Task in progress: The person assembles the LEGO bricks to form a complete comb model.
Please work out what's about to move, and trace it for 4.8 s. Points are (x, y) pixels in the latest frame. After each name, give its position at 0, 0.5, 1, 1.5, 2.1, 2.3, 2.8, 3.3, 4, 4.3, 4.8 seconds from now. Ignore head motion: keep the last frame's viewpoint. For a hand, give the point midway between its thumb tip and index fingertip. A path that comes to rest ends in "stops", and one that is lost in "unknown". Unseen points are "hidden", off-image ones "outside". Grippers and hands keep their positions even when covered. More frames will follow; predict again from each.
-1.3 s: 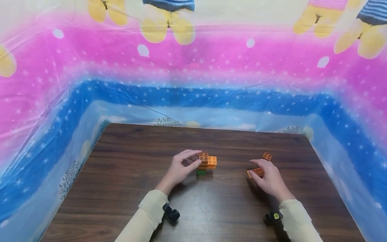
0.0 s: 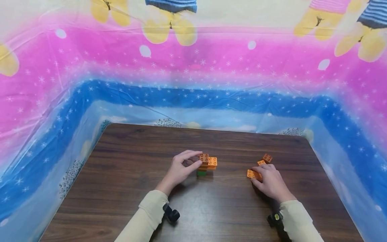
flat orange 2x4 LEGO plate: (255, 174) (254, 174) (252, 173) (248, 170) (239, 164) (236, 162) (225, 158) (217, 156) (211, 156) stops
right hand: (245, 171) (245, 172) (243, 169) (237, 167) (229, 161) (226, 159) (216, 156) (210, 155) (204, 154) stops

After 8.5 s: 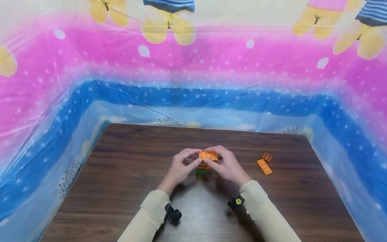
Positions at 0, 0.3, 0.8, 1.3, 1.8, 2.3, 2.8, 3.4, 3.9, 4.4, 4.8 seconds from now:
right hand: (200, 154) (200, 154) (201, 154) (216, 152) (233, 150) (248, 147) (254, 149) (256, 151) (258, 152) stops

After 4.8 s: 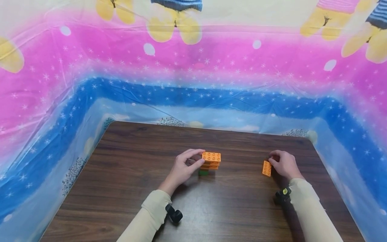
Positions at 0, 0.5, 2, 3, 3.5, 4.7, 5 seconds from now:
brown 2x2 LEGO brick: (275, 158) (273, 158) (247, 155) (227, 156) (218, 155) (210, 153) (209, 153)
right hand: (262, 155) (264, 154) (236, 153) (218, 154) (208, 153) (202, 151) (200, 152)

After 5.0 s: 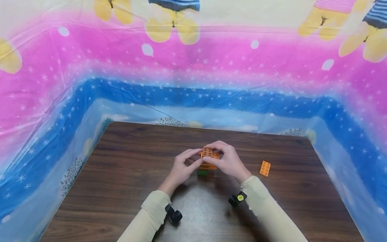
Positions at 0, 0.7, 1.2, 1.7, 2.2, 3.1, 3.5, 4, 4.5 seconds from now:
right hand: (199, 151) (199, 152) (200, 151) (202, 151) (202, 151) (202, 152) (202, 152) (203, 152) (222, 149)

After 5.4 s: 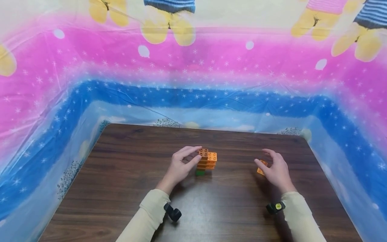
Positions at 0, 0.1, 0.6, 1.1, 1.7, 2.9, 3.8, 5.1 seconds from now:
flat orange 2x4 LEGO plate: (262, 167) (262, 167) (262, 167) (261, 167) (260, 168) (259, 164) (241, 155) (213, 151)
right hand: (252, 153) (254, 154) (256, 160) (254, 164) (253, 167) (250, 160) (234, 153) (206, 150)

